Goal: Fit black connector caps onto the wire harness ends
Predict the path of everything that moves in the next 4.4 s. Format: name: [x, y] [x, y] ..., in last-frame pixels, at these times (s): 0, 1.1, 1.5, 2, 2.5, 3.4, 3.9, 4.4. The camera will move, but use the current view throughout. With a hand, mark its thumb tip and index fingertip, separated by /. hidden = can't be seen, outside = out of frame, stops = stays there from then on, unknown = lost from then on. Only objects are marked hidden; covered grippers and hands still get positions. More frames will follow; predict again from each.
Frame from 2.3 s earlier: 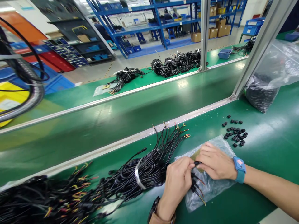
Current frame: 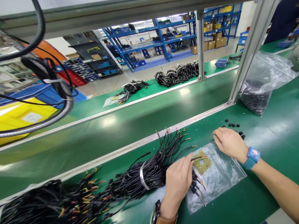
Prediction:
black cable with colored wire tips: [195, 159] [195, 163] [198, 169] [197, 168] [196, 167] [195, 165] [195, 165] [194, 156]
left hand: [190, 162]/[194, 156] [193, 166]/[190, 176] [195, 170]/[196, 173] [191, 169]/[193, 174] [192, 167]/[193, 172] [190, 166]/[192, 171] [191, 167]/[192, 172] [192, 161]/[193, 162]
right hand: [216, 136]/[217, 139] [204, 154]/[208, 157] [209, 166]/[207, 170] [210, 165]/[203, 166] [209, 168]/[200, 167] [208, 168]/[199, 166] [207, 168]/[199, 166] [204, 145]/[203, 146]

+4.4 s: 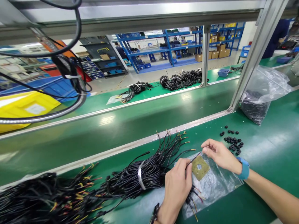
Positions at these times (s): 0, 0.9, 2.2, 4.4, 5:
right hand: [203, 148]/[202, 150] [203, 146]/[203, 150] [200, 163]/[196, 163] [191, 166]/[194, 163] [192, 172]/[196, 165]

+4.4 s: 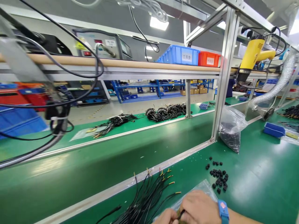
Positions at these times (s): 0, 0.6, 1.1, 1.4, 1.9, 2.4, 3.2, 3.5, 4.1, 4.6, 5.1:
black cable with colored wire tips: [178, 217] [179, 219] [178, 215] [182, 220] [180, 219] [180, 223] [180, 219] outside outside outside hidden
black cable with colored wire tips: [169, 197] [169, 197] [169, 197] [169, 197] [169, 197] [169, 197] [169, 197] [169, 197] [174, 202] [181, 220] [177, 209]
small black connector cap: hidden hidden hidden [185, 218] [182, 215] [183, 219] [181, 216] outside outside outside hidden
small black connector cap: hidden hidden hidden hidden hidden hidden hidden hidden [199, 178] [193, 190] [197, 195]
right hand: [179, 222]/[183, 215] outside/[185, 220] outside/[184, 223] outside/[187, 221] [183, 221]/[188, 223] outside/[185, 223] [203, 168]/[205, 165] [211, 169]/[213, 170] [200, 179]/[199, 180] [193, 192]/[192, 193] [195, 205]/[187, 207]

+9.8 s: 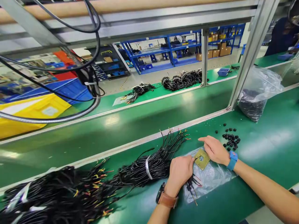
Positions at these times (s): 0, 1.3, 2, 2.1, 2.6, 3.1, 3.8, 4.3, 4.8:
black cable with colored wire tips: [195, 159] [196, 162] [194, 154] [194, 153] [195, 155] [194, 156] [193, 158] [194, 158] [195, 160]
small black connector cap: hidden hidden [201, 148] [201, 148] [201, 148] [199, 153] [198, 156] [197, 157] [197, 160]
left hand: [193, 159]/[190, 166] [193, 163]/[192, 169] [191, 158]/[192, 161] [191, 158]/[192, 161] [192, 158]/[193, 162] [191, 158]/[192, 161] [192, 160]/[193, 165] [192, 160]/[193, 163] [193, 162]/[196, 168]
right hand: [206, 146]/[199, 142] [201, 150]/[197, 148] [201, 149]/[199, 148] [201, 150]/[199, 148] [201, 150]/[199, 148] [201, 154]/[197, 153] [196, 156]/[198, 164] [197, 161]/[196, 160] [196, 162]/[198, 165]

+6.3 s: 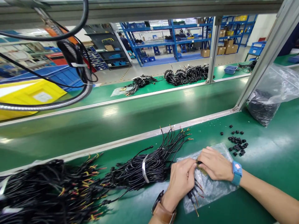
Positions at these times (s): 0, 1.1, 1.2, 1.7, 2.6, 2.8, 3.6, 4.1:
black cable with colored wire tips: [196, 163] [196, 162] [196, 162] [196, 164] [195, 164] [195, 164] [195, 162] [198, 173]
small black connector cap: [199, 162] [198, 161] [198, 161] [198, 164] [197, 163] [197, 164] [197, 161] [197, 172]
left hand: [195, 163]/[195, 172] [194, 163]/[195, 169] [194, 163]/[194, 171] [194, 164]/[195, 174] [194, 162]/[196, 170] [194, 163]/[195, 171] [193, 162]/[195, 168] [190, 162]/[189, 166]
right hand: [200, 165]/[200, 166] [200, 164]/[202, 165] [200, 164]/[202, 165] [198, 168]/[201, 169] [199, 167]/[200, 168] [198, 167]/[199, 168] [205, 159]/[202, 157] [222, 136]/[219, 134]

